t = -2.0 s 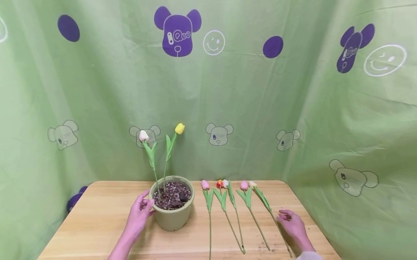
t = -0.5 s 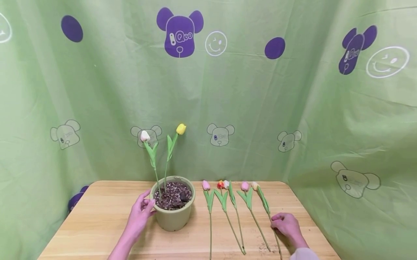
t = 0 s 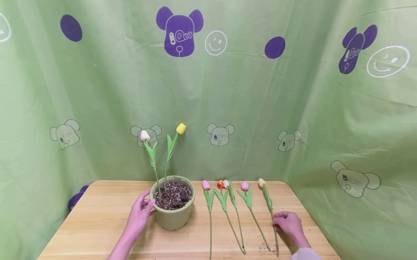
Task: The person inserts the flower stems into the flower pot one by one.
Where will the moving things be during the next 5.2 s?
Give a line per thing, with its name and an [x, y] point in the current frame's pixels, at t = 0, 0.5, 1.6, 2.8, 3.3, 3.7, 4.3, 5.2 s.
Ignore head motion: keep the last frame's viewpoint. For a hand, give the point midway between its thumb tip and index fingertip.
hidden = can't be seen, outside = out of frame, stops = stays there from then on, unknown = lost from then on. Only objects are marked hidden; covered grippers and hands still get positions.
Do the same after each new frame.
cream tulip with green stem: [271, 211] [271, 207] [265, 199] [235, 182] [222, 170] [219, 161] [209, 152] [194, 153]
right hand: [282, 218] [282, 214] [274, 208] [243, 192] [229, 182] [225, 172] [214, 163] [200, 161]

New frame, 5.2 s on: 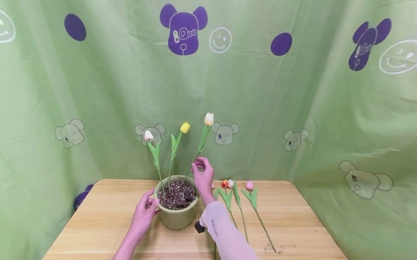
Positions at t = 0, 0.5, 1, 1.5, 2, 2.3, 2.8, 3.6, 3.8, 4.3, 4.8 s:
cream tulip with green stem: [198, 152] [196, 152] [194, 151] [188, 152] [187, 153] [187, 153] [186, 153] [185, 157] [183, 157] [180, 159] [179, 160]
right hand: [204, 161] [203, 160] [201, 161] [197, 162] [197, 162] [197, 162] [196, 161] [193, 167] [192, 167] [190, 169] [189, 172]

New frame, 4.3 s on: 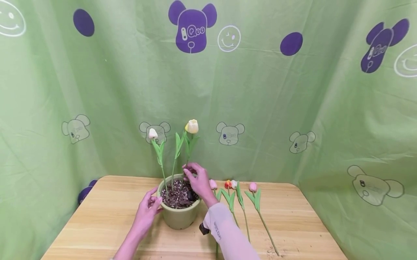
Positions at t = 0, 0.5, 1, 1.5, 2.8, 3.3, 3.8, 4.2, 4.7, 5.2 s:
cream tulip with green stem: [188, 159] [186, 160] [188, 160] [188, 161] [191, 160] [199, 164] stops
right hand: [194, 168] [193, 172] [193, 174] [193, 174] [193, 172] [202, 170] [234, 174] [260, 187] [272, 207] [272, 210]

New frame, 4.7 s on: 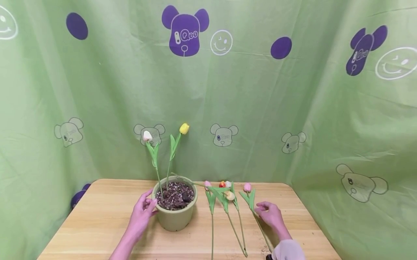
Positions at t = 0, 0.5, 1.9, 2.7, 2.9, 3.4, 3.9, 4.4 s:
cream tulip with green stem: [204, 186] [204, 186] [200, 197] [208, 199] [208, 199] [217, 200] [221, 205] [219, 206]
right hand: [266, 206] [266, 209] [203, 193] [216, 198] [215, 198] [225, 195] [228, 197] [226, 199]

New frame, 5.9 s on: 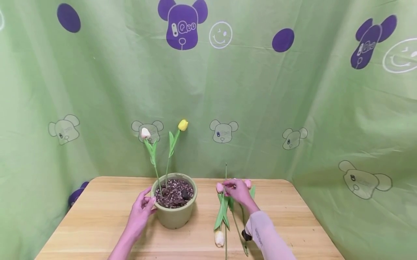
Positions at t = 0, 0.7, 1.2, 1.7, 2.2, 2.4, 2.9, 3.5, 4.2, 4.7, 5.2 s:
cream tulip with green stem: [223, 200] [222, 206] [223, 207] [221, 209] [222, 203] [226, 193] [232, 176] [235, 165] [235, 164] [223, 149] [199, 150]
right hand: [234, 186] [236, 199] [234, 204] [235, 206] [236, 200] [239, 191] [246, 178] [245, 171] [242, 169] [228, 155] [205, 155]

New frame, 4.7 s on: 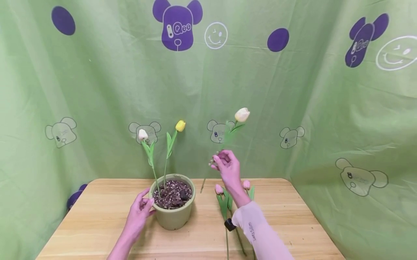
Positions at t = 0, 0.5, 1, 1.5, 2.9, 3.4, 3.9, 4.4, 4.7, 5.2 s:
cream tulip with green stem: [221, 149] [196, 150] [192, 152] [184, 157] [175, 160] [173, 162] [174, 161] [173, 156] [174, 157] [171, 157]
right hand: [225, 155] [203, 155] [198, 157] [190, 163] [183, 168] [182, 169] [182, 170] [182, 168] [181, 168] [180, 174]

